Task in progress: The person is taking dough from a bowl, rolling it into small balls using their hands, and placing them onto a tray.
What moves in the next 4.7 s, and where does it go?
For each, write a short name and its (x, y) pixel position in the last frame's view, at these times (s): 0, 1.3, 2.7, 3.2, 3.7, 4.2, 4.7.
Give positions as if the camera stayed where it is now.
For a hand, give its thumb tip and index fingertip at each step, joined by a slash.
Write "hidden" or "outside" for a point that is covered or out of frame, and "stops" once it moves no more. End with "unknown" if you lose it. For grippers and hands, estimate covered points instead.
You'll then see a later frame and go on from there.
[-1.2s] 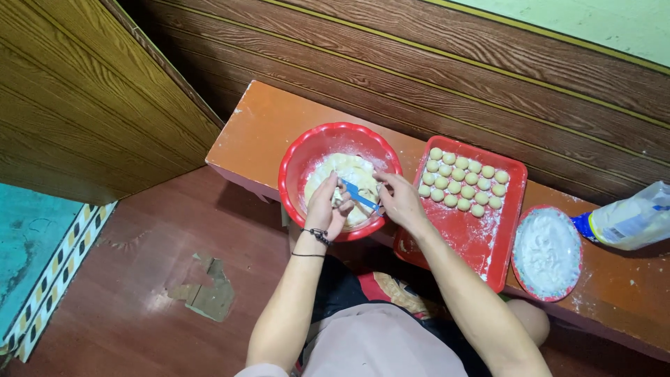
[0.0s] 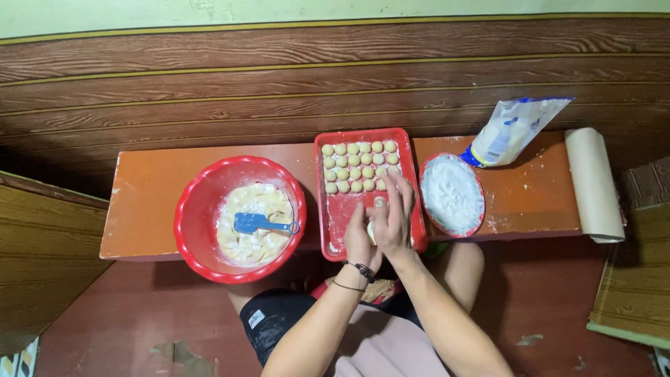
small piece of dough: (372, 230) (354, 217) (368, 238) (366, 230) (368, 232) (368, 229) (370, 235)
left hand: (358, 202)/(372, 215) (363, 216)/(364, 199) (363, 230)/(360, 223) (370, 238)/(364, 223) (364, 231)/(363, 227) (368, 238)/(367, 231) (349, 225)/(367, 233)
right hand: (380, 198)/(380, 175) (384, 210)/(380, 191) (371, 232)/(364, 224) (376, 232)/(367, 207) (377, 214)/(361, 203) (374, 206)/(359, 207) (379, 220)/(361, 209)

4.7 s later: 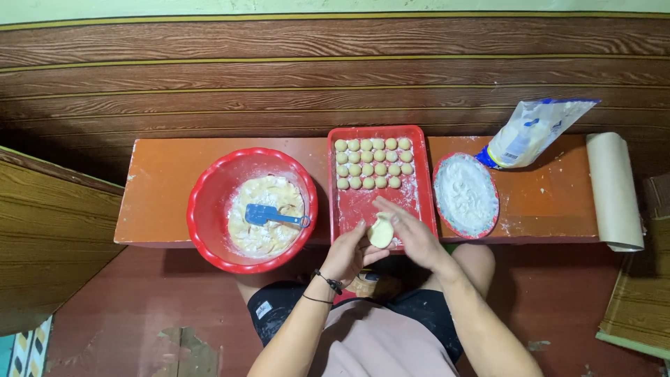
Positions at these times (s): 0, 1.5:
left hand: (360, 220)/(378, 229) (367, 216)/(371, 211)
right hand: (392, 217)/(374, 205) (387, 228)/(382, 217)

